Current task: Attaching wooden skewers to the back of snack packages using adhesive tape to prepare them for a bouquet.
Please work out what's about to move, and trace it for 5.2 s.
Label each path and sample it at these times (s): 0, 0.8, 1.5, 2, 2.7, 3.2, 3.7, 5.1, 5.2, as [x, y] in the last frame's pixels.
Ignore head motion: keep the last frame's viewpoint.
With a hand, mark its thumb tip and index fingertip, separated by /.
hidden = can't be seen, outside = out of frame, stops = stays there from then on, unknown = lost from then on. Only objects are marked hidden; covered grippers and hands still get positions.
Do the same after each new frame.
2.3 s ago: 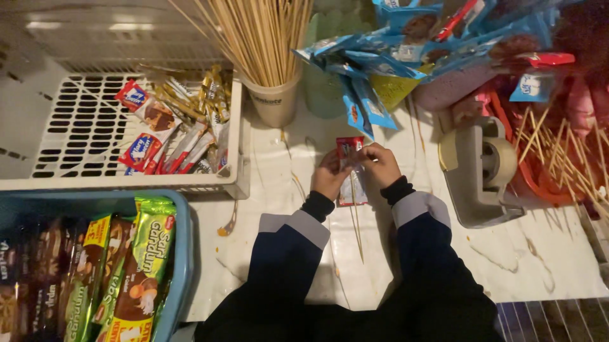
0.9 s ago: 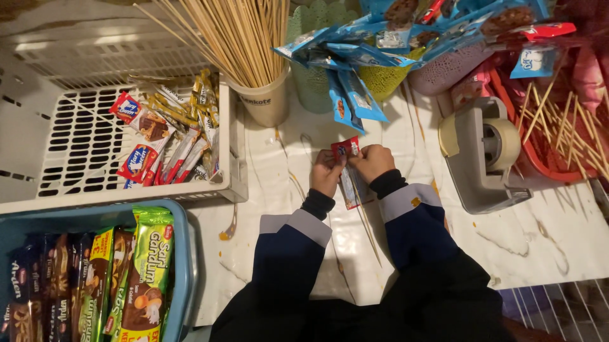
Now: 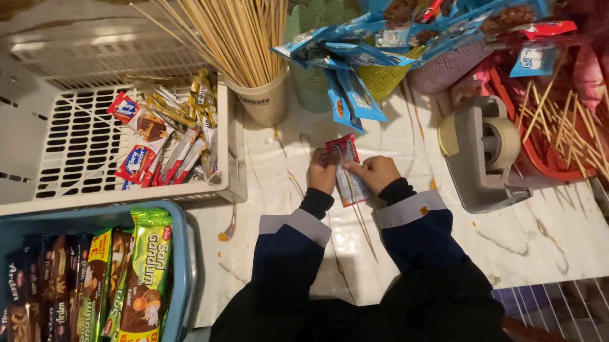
red and white snack packet on a skewer: [347, 170] [354, 170] outside [595, 1] [568, 8] [570, 13] outside [508, 83] [559, 50]
red and white snack packet on a skewer: [546, 30] [546, 30] [546, 30] [546, 30] [506, 59] [430, 115] [433, 115] [523, 13] [523, 13]
left hand: [335, 153]/[334, 152] [349, 164]/[348, 141] [340, 155]/[341, 144] stops
right hand: [347, 165]/[366, 179] [357, 176]/[354, 156] outside outside [541, 32]/[553, 11] [546, 22]/[572, 12] [562, 5]/outside [464, 96]/[514, 69] [522, 57]/[575, 35]

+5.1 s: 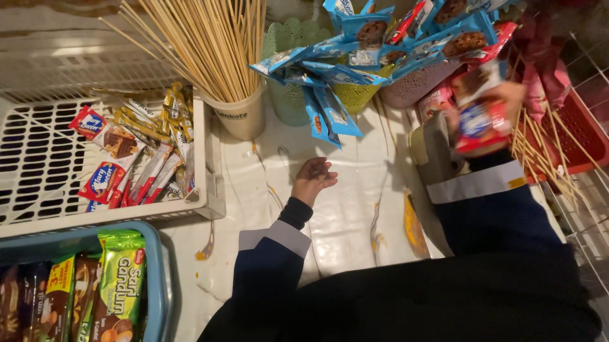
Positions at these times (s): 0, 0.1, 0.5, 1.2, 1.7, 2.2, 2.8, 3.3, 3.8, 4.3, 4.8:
red and white snack packet on a skewer: [481, 106] [522, 79] [554, 15] [565, 4] [520, 20] [520, 33] [537, 43] stops
red and white snack packet: [107, 178] [107, 178] [107, 178] [107, 178] [107, 178] [107, 178] [107, 178] [107, 178] [102, 152] [99, 130] [95, 109]
left hand: [324, 171]/[325, 160] [325, 170]/[325, 159] [324, 169]/[324, 159] [326, 171]/[326, 159] [328, 170]/[329, 158] [329, 169]/[329, 156] [326, 169]/[326, 158] [158, 125]/[158, 115] [106, 129]/[91, 122] [117, 134]/[102, 127] [112, 129]/[93, 122]
right hand: [440, 115]/[482, 93] [488, 82]/[531, 66] [548, 18]/[577, 20] [546, 17]/[575, 19] [489, 50]/[489, 43] [494, 46]/[508, 16] [457, 185]/[450, 176] [319, 182]/[316, 183] [323, 182]/[319, 183] [280, 260]/[263, 242] [418, 235]/[402, 232]

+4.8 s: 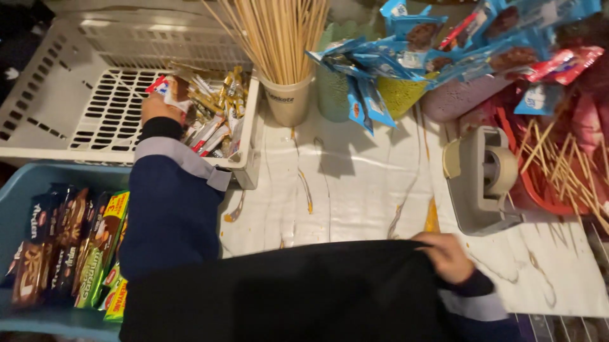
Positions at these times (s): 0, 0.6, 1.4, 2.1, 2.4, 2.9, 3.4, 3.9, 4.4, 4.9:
red and white snack packet: [167, 90] [174, 83] [325, 178] [337, 178] [337, 180] [335, 179] [346, 175] [345, 178] [348, 178] [361, 180]
wooden skewer: hidden hidden hidden hidden hidden hidden hidden [336, 220] [343, 221] [372, 221]
left hand: [175, 109]/[162, 101] [179, 99]/[164, 84] [323, 183]/[327, 181] [280, 61]/[274, 35] [290, 60]/[277, 15] [288, 53]/[280, 18] [230, 54]/[211, 49] [325, 163]/[326, 158] [340, 173]/[331, 153] [348, 179]/[356, 172]
right hand: [430, 249]/[414, 243] [407, 331]/[411, 312] [347, 177]/[332, 163] [345, 173]/[339, 162] [345, 175]/[338, 164] [344, 175]/[337, 163] [352, 172]/[347, 160] [349, 176]/[348, 162] [341, 184]/[353, 159] [361, 179]/[364, 155]

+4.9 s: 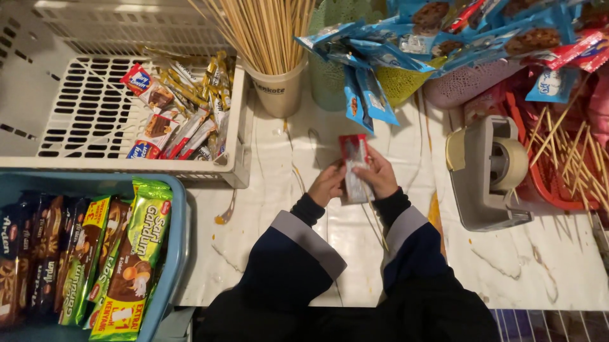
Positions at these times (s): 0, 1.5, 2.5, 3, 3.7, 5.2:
red and white snack packet: [356, 168] [337, 166] [335, 167] [335, 169] [336, 169] [343, 171]
wooden skewer: [368, 211] [345, 196] [351, 210] [353, 214] stops
left hand: [342, 167]/[350, 159] [338, 164]/[336, 145] [337, 166]/[336, 149] [339, 166]/[337, 149] [339, 167]/[337, 150] [346, 168]/[344, 151]
right hand: [356, 168]/[359, 141] [356, 209]/[358, 212] [539, 201]/[539, 211] [552, 234]/[550, 242] [522, 231]/[506, 241] [351, 164]/[349, 160]

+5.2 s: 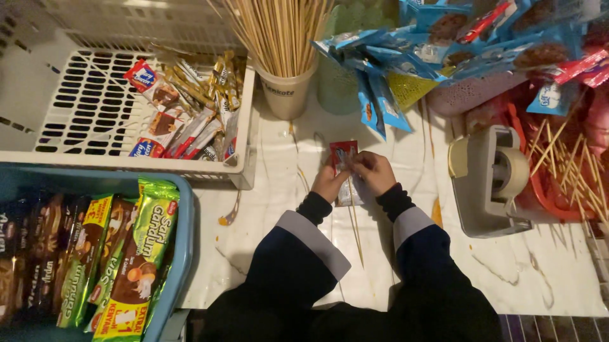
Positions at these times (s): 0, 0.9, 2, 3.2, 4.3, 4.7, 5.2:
red and white snack packet: [346, 173] [351, 173] [350, 174] [360, 165] [433, 167] [602, 124] [608, 126]
wooden skewer: [354, 220] [357, 224] [353, 221] [356, 205] [457, 228] [594, 190] [593, 175]
left hand: [349, 171]/[348, 153] [354, 172]/[351, 152] [354, 175]/[353, 152] [351, 165]/[355, 151] [333, 157]/[345, 148] [333, 162]/[343, 152] [334, 163]/[342, 152]
right hand: [355, 166]/[353, 163] [354, 159]/[363, 172] [357, 168]/[362, 177] [374, 169]/[369, 158] [468, 255]/[462, 242] [588, 208]/[585, 197] [561, 184]/outside

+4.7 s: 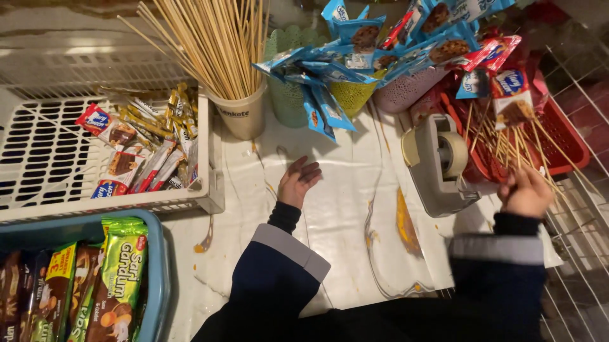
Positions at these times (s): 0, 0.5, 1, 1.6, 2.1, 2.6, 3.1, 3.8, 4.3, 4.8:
red and white snack packet: [512, 97] [513, 97] [491, 91] stops
wooden skewer: [520, 152] [512, 139] hidden hidden hidden hidden hidden hidden hidden hidden
red and white snack packet: [118, 175] [118, 175] [118, 175] hidden hidden [94, 116] [276, 170] [309, 160] [310, 167] [308, 172]
left hand: [299, 168]/[306, 157] [300, 169]/[305, 158] [251, 164]/[250, 155] [124, 131]/[121, 124] [128, 143]/[94, 154] [75, 108]/[74, 108] [277, 164]/[281, 143] [307, 173]/[300, 156] [299, 180]/[283, 149] [293, 168]/[282, 146]
right hand: [519, 168]/[515, 160] [491, 151]/[531, 127] [291, 210]/[286, 210] [283, 203]/[282, 203] [283, 199]/[283, 200] [285, 199]/[284, 200] [294, 183]/[291, 185] [315, 167]/[315, 165] [334, 158]/[334, 155] [330, 171]/[335, 176]

